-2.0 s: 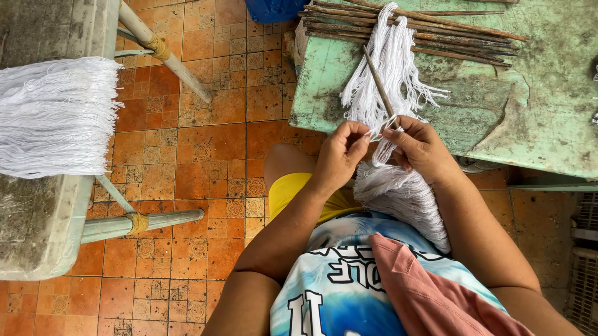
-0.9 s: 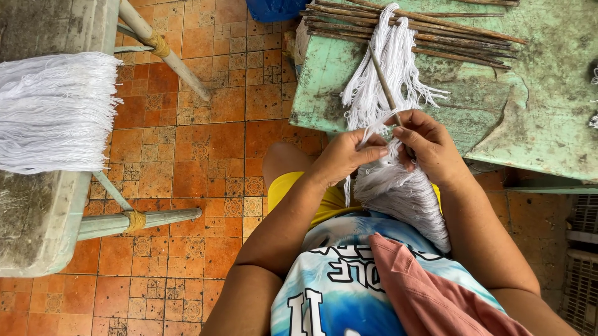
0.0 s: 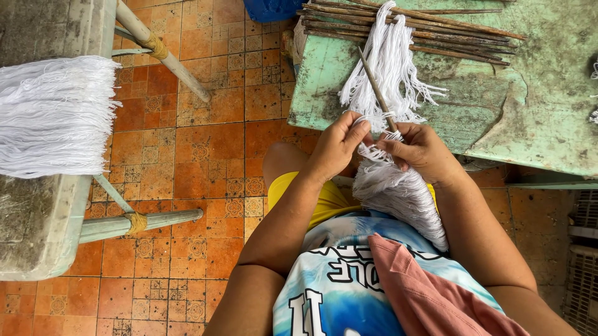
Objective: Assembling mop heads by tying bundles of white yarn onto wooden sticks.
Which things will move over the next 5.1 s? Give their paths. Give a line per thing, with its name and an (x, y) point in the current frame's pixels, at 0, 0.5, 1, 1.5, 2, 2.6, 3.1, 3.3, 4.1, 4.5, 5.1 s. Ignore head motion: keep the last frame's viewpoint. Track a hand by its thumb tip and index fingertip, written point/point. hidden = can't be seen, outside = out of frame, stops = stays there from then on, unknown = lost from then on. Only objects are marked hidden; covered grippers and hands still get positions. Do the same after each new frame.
small bundle of white yarn strands: (376, 138) (376, 138) (374, 139) (375, 138) (373, 135) (372, 133) (365, 127) (353, 117) (362, 127) (364, 127) (371, 128)
left hand: (368, 122)/(371, 127) (372, 129)/(371, 134) (373, 140)/(369, 139) (371, 139)/(368, 139) (368, 136)/(365, 138) (370, 137)/(368, 139) (369, 122)/(361, 126) (348, 104)/(349, 111) (372, 140)/(370, 138) (372, 142)/(370, 143) (374, 144)/(363, 151)

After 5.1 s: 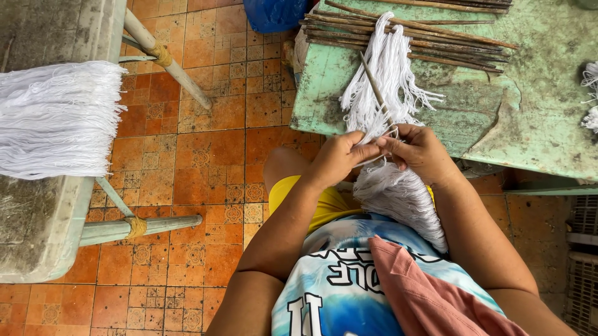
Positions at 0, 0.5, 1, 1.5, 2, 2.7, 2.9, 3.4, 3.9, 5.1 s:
wooden stick with white yarn tied on (mop head): (395, 171) (390, 177) (366, 191) (382, 186) (385, 183) (385, 185) (384, 183) stops
small bundle of white yarn strands: (373, 133) (319, 140) (334, 140) (350, 142) (353, 138) (352, 140) (354, 139) (358, 134) (360, 134) (358, 142)
left hand: (377, 148)/(365, 155) (269, 172)/(275, 174) (323, 142)/(338, 88) (370, 171)/(371, 159) (363, 160)/(363, 154) (365, 165)/(360, 153) (372, 166)/(368, 156) (358, 144)/(358, 142) (358, 150)/(357, 151) (348, 142)/(355, 145)
right hand: (380, 141)/(384, 144) (379, 145)/(370, 148) (356, 161)/(346, 142) (377, 169)/(364, 138) (371, 169)/(369, 162) (372, 150)/(372, 152) (370, 148)/(374, 154) (370, 146)/(377, 154) (372, 147)/(379, 153) (374, 152)/(379, 155)

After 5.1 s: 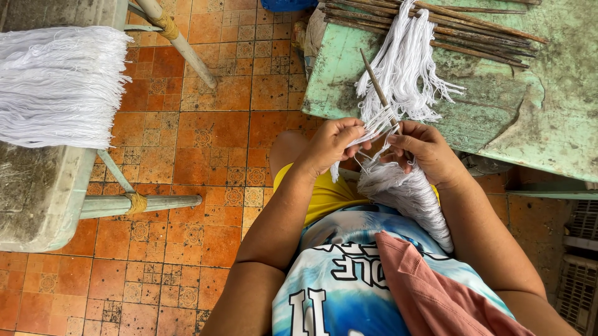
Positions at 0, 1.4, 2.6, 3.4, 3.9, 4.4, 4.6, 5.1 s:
wooden stick with white yarn tied on (mop head): (397, 170) (399, 174) (402, 171) (406, 168) (407, 170) (405, 174) (404, 172) (414, 165)
small bundle of white yarn strands: (373, 130) (376, 125) (374, 119) (382, 131) (382, 133) (369, 115) (373, 124) (357, 118)
left hand: (363, 129)/(370, 133) (385, 146)/(381, 143) (377, 125)/(377, 133) (388, 161)/(384, 158) (392, 158)/(386, 154) (373, 127)/(374, 130) (376, 146)/(379, 147) (309, 148)/(317, 148)
right hand: (389, 141)/(394, 144) (388, 138)/(393, 145) (394, 143)/(392, 146) (405, 144)/(397, 148) (400, 178)/(393, 146) (389, 172)/(387, 152) (384, 145)/(381, 137) (407, 125)/(397, 110)

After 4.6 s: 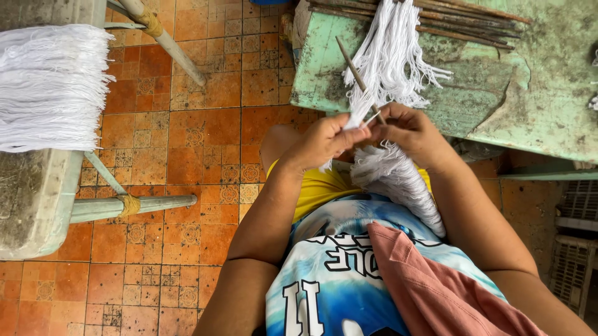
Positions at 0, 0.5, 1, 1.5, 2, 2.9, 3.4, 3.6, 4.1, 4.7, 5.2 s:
wooden stick with white yarn tied on (mop head): (392, 159) (402, 151) (386, 169) (397, 157) (395, 156) stops
small bundle of white yarn strands: (359, 112) (344, 107) (357, 127) (372, 115) (364, 117) (357, 123) (359, 128) (358, 127) (360, 130) (360, 129) (360, 122)
left hand: (363, 133)/(366, 135) (297, 140)/(305, 139) (331, 73)/(352, 59) (365, 119)/(364, 125) (355, 111)/(354, 113) (353, 111)/(351, 108) (358, 116)/(357, 116) (346, 109)/(349, 111) (357, 115)/(357, 118) (361, 117)/(357, 120) (344, 110)/(348, 112)
right hand: (371, 133)/(368, 125) (393, 111)/(383, 97) (360, 128)/(361, 103) (374, 111)/(373, 115) (373, 120)/(374, 113) (368, 114)/(370, 115) (368, 115)/(371, 116) (369, 113)/(372, 116) (369, 114)/(371, 116) (370, 115)/(370, 116) (365, 125)/(366, 118)

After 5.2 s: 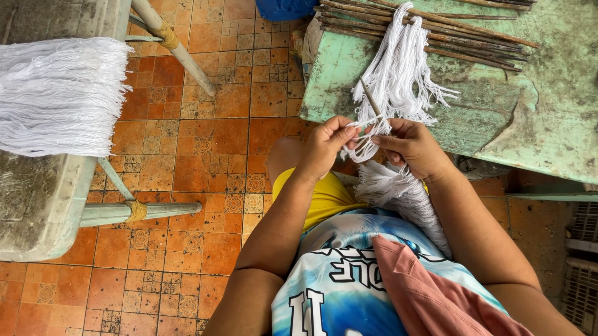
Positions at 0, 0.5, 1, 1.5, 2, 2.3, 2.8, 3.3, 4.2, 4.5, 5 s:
left hand: (353, 127)/(356, 129) (360, 134)/(358, 137) (370, 145)/(366, 143) (363, 140)/(361, 143) (360, 131)/(358, 135) (374, 150)/(366, 146) (367, 140)/(361, 141) (360, 133)/(358, 137) (360, 138)/(358, 143) (380, 151)/(375, 153) (372, 150)/(365, 148)
right hand: (373, 142)/(374, 135) (375, 145)/(374, 135) (378, 144)/(376, 130) (378, 142)/(376, 131) (378, 141)/(378, 131) (376, 141)/(377, 131) (378, 141)/(378, 130) (374, 140)/(375, 130) (379, 134)/(377, 124) (383, 135)/(382, 120) (374, 144)/(376, 122)

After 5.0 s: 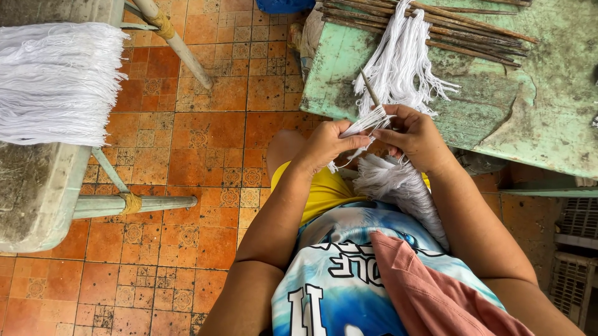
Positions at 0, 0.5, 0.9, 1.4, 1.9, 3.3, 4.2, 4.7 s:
wooden stick with white yarn tied on (mop head): (397, 167) (397, 167) (398, 166) (398, 166) (399, 166) (409, 167) (434, 157) (446, 142)
small bundle of white yarn strands: (367, 122) (367, 118) (369, 118) (371, 119) (368, 114) (385, 134) (381, 113) (440, 102)
left hand: (374, 141)/(367, 139) (362, 126)/(362, 129) (366, 129)/(362, 133) (368, 131)/(364, 133) (364, 120)/(364, 125) (390, 142)/(383, 147) (359, 115)/(354, 113) outside
right hand: (376, 136)/(377, 114) (375, 137)/(377, 114) (376, 137)/(379, 113) (377, 136)/(380, 112) (379, 138)/(378, 120) (397, 114)/(395, 124) (423, 109)/(416, 108) (453, 115)/(444, 84)

